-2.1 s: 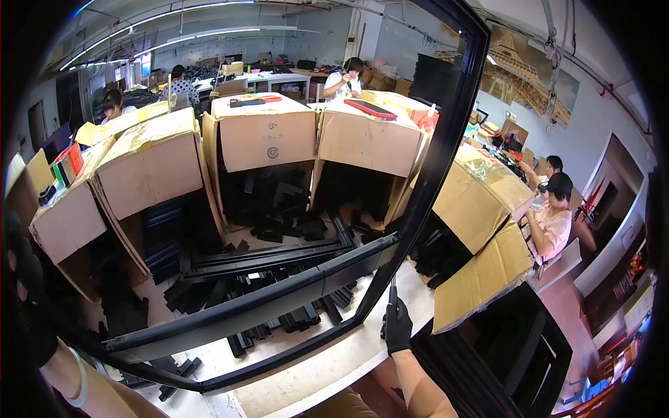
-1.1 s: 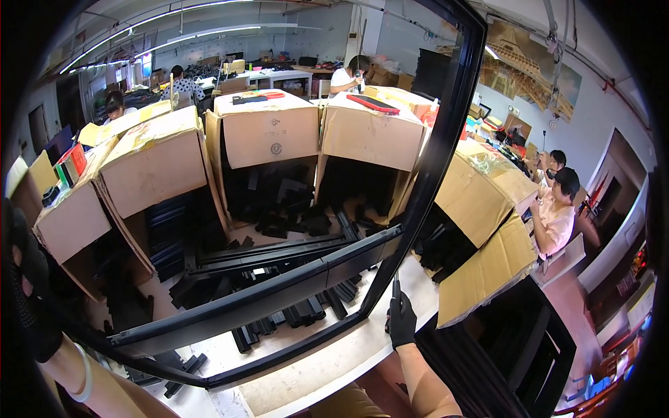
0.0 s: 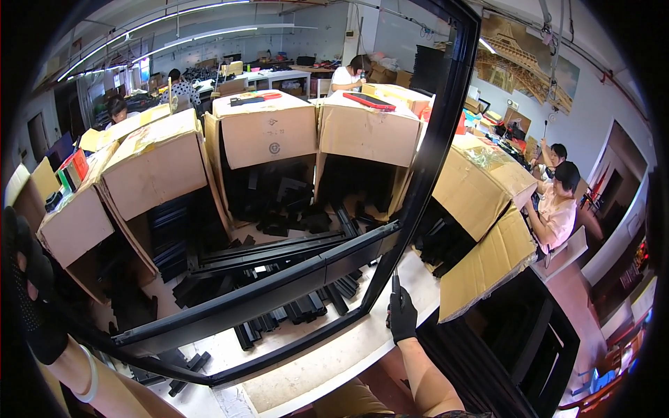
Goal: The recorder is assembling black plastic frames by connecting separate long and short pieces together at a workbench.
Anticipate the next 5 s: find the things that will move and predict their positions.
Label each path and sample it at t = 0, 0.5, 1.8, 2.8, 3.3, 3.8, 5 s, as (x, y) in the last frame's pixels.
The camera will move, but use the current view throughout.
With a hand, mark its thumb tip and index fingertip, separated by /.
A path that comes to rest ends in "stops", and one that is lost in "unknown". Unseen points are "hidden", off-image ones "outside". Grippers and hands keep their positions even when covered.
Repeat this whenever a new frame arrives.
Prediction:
small mallet with black handle: (396, 282) (395, 283) (394, 283) (396, 287) (387, 268) (395, 282) (393, 266)

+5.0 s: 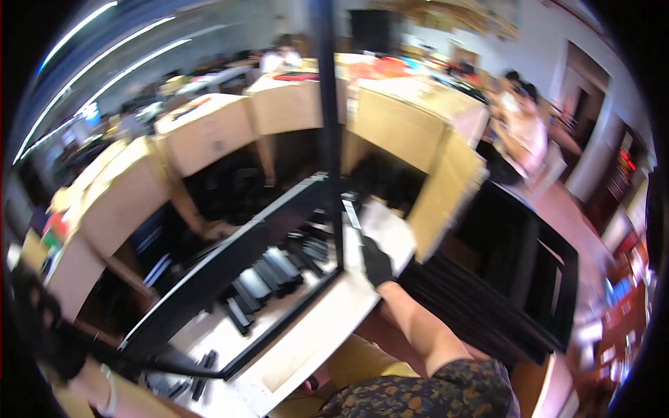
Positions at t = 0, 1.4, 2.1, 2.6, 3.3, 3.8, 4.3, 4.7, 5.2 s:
assembled black rectangular frame with crossbar: (230, 259) (175, 315) (176, 318) (223, 301) (206, 332) (184, 352) (203, 337) (215, 312) (200, 331)
small mallet with black handle: (355, 223) (364, 243) (361, 243) (450, 53) hidden hidden hidden hidden outside
right hand: (362, 248)/(363, 238) (368, 256)/(368, 255) (363, 260)/(368, 256) (478, 100)/(477, 101) unknown

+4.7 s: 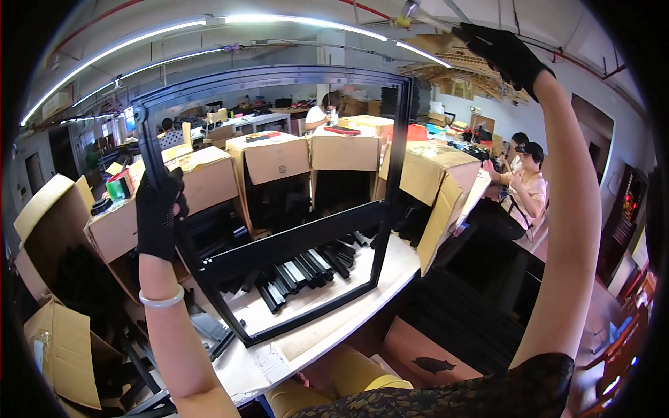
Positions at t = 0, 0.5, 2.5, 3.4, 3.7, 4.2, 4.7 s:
assembled black rectangular frame with crossbar: (298, 238) (289, 242) (319, 231) (327, 227) (323, 228) (330, 222) (286, 197)
small mallet with black handle: (441, 25) (459, 62) hidden hidden (363, 98) (183, 163) hidden
left hand: (179, 173)/(175, 175) (184, 171)/(178, 174) (294, 167)/(302, 149) (229, 179)/(250, 167) (186, 204)/(140, 163) (221, 292)/(215, 284) (83, 182)/(83, 158)
right hand: (465, 40)/(457, 28) (489, 79)/(476, 66) (492, 134)/(489, 123) (416, 121)/(405, 106) (414, 122)/(399, 109) (250, 142)/(230, 123) (461, 58)/(454, 42)

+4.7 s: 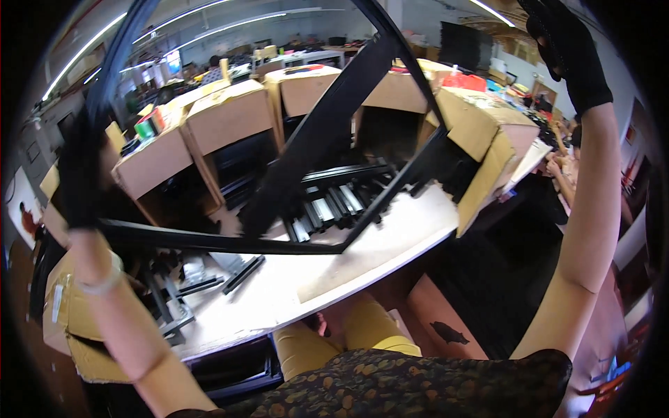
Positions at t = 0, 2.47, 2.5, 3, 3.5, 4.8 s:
assembled black rectangular frame with crossbar: (314, 131) (290, 179) (289, 182) (277, 201) (359, 128) (559, 266)
small mallet with black handle: hidden (423, 207) (421, 208) (413, 205) (403, 201) (403, 201)
left hand: (97, 133)/(95, 112) (214, 252)/(216, 247) (213, 257)/(215, 252) (213, 274)/(214, 270) (230, 303)/(217, 292) (281, 295)/(280, 286)
right hand: outside (429, 219)/(432, 212) (422, 221)/(425, 215) (343, 168)/(329, 137) (407, 134)/(381, 106) (551, 269)/(561, 276)

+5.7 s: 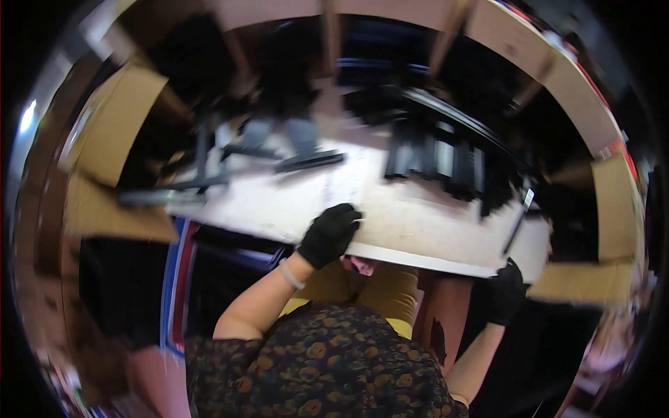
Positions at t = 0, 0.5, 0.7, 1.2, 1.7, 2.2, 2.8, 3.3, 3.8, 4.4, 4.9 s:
black U-shaped frame piece: (460, 117) (460, 117) (460, 117) (444, 109) (410, 197) (395, 221) (396, 217) (395, 205) (401, 216) stops
wide black crossbar with end brackets: (300, 127) (300, 127) (300, 127) (300, 127) (300, 127) (299, 105) (236, 109) (186, 115) outside hidden (517, 21)
left hand: (354, 225)/(359, 217) (361, 225)/(364, 215) (363, 227)/(367, 217) (362, 230)/(363, 219) (274, 160)/(263, 150) (317, 133)/(288, 123) (246, 145)/(256, 140) (208, 209)/(212, 177) (402, 182)/(372, 117) (342, 41)/outside unknown
right hand: (503, 268)/(508, 257) (431, 221)/(427, 216) (441, 203)/(441, 195) (490, 138)/(489, 129) (472, 216)/(466, 201) (426, 238)/(431, 214) (422, 237)/(426, 227) (415, 219)/(420, 216) (403, 231)/(432, 192) unknown

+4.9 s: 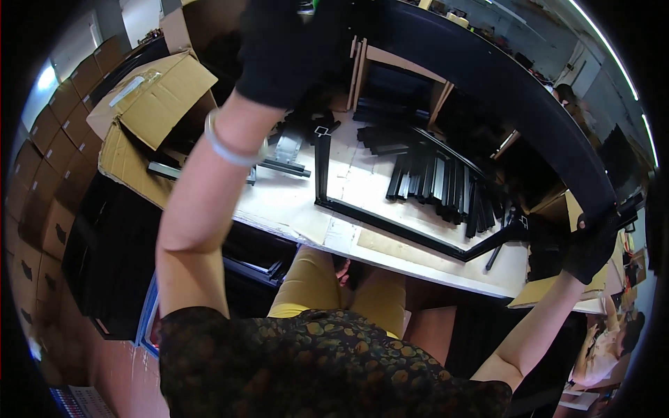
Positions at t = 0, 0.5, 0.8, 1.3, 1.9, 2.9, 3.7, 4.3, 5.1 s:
wide black crossbar with end brackets: (491, 78) (451, 132) (447, 134) (431, 155) (433, 148) (432, 145) (443, 145) (446, 139) (451, 142)
black U-shaped frame piece: hidden hidden hidden hidden hidden hidden (233, 140) (205, 68) hidden
left hand: (367, 7)/outside (322, 114)/(332, 102) (323, 123)/(331, 108) (306, 130)/(313, 117) (305, 125)/(311, 120) (332, 84)/(335, 80) (267, 188)/(261, 155) (204, 75)/(196, 70) unknown
right hand: (593, 210)/(610, 202) (567, 208)/(556, 205) (556, 201)/(549, 201) (539, 211)/(539, 204) (529, 205)/(532, 194) (587, 189)/(578, 188) (574, 191)/(566, 179) (566, 203)/(559, 192) (617, 151)/(625, 125)

